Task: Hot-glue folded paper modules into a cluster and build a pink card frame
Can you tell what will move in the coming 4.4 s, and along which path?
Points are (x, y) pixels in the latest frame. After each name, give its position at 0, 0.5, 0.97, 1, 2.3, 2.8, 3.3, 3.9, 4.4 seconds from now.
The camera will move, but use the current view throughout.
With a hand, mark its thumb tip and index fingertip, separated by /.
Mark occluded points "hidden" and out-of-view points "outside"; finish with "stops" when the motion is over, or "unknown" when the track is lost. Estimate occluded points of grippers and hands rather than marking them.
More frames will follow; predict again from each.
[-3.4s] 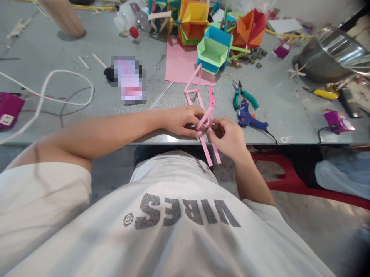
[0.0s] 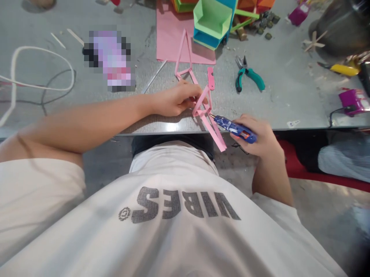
blue hot glue gun: (234, 129) (219, 125) (218, 123) (219, 124) (247, 115) (265, 114) stops
left hand: (200, 109)/(204, 107) (202, 110)/(203, 106) (204, 110)/(203, 107) (204, 110)/(203, 107) (200, 108)/(196, 108) unknown
right hand: (228, 134)/(228, 129) (216, 133)/(222, 123) (213, 133)/(222, 122) (213, 133)/(222, 122) (242, 121)/(246, 114) (263, 108)/(259, 91) (197, 108)/(197, 100) (194, 110)/(196, 106) (209, 103)/(213, 97)

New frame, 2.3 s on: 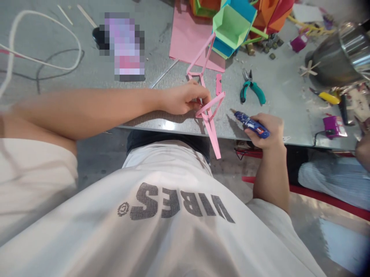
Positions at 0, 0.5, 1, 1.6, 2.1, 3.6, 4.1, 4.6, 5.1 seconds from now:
pink card frame: (206, 100) (206, 101) (207, 101) (206, 103) (205, 103) (205, 104) (205, 103) (207, 104) (219, 64)
blue hot glue gun: (251, 125) (297, 134) stops
right hand: (242, 129)/(246, 123) (264, 120)/(263, 104) (206, 111)/(206, 103) (202, 112)/(204, 109) (220, 107)/(222, 103) (195, 134)/(197, 130) (205, 132)/(206, 125) (212, 127)/(211, 129) (236, 105)/(231, 106)

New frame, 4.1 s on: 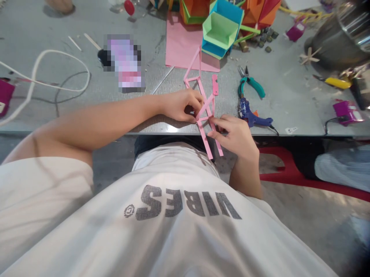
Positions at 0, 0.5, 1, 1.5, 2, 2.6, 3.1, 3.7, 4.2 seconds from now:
pink card frame: (203, 105) (204, 105) (210, 67) (186, 16) (184, 14) (177, 22) (177, 18) (186, 21) (179, 18)
right hand: (206, 132)/(206, 125) (212, 127)/(211, 129) (232, 103)/(228, 104) (183, 49)/(195, 26) (184, 25)/(194, 27) (190, 25)/(194, 42) (203, 24)/(198, 25) (199, 21)/(200, 43) unknown

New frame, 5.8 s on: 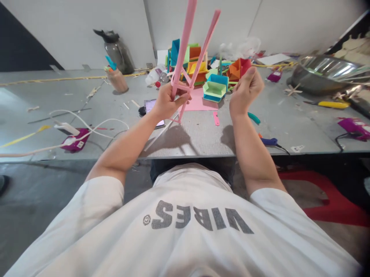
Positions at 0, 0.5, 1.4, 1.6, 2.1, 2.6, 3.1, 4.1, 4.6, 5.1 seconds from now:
pink card frame: (184, 81) (179, 86) (177, 83) (176, 82) (192, 97) (196, 95) (189, 97) (205, 88) (207, 86) (173, 52)
left hand: (189, 97)/(187, 94) (185, 100)/(184, 99) (182, 98)/(181, 96) (182, 98)/(183, 94) (197, 112)/(194, 107) (190, 92)/(191, 101) (193, 93)/(189, 106) (173, 77)/(170, 95) (202, 106)/(194, 112) (170, 80)/(175, 94)

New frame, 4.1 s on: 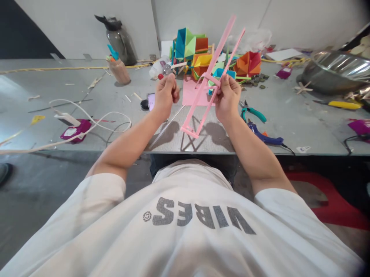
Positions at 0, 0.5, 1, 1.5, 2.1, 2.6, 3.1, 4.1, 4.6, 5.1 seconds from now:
pink card frame: (212, 81) (214, 78) (180, 37) (172, 36) (165, 27) (162, 29) (159, 43) (181, 63) (173, 53) (191, 53)
left hand: (178, 67)/(174, 87) (208, 100)/(198, 106) (175, 70)/(179, 86) (195, 96)/(186, 96) (192, 103)/(183, 94) (193, 100)/(186, 94) (190, 95)/(183, 92) (202, 106)/(195, 105) (201, 110)/(194, 109) (202, 120)/(193, 116)
right hand: (230, 73)/(218, 88) (235, 76)/(223, 88) (209, 91)/(206, 98) (188, 106)/(191, 104) (193, 100)/(197, 89) (194, 94)/(195, 102) (243, 58)/(240, 85) (210, 160)/(209, 142) (211, 155)/(214, 135) (200, 128)/(219, 102)

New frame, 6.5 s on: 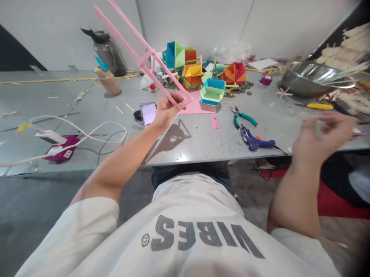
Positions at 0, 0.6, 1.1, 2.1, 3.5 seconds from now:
pink card frame: (148, 60) (192, 86) (200, 123) (193, 130) (183, 114)
left hand: (185, 104)/(179, 102) (186, 124)/(185, 124) (175, 103)/(177, 101) (182, 159)/(182, 157) (183, 110)/(175, 109)
right hand: (307, 118)/(309, 122) (192, 92)/(194, 87) (207, 132)/(200, 133) (204, 159)/(197, 156) (197, 98)/(201, 105)

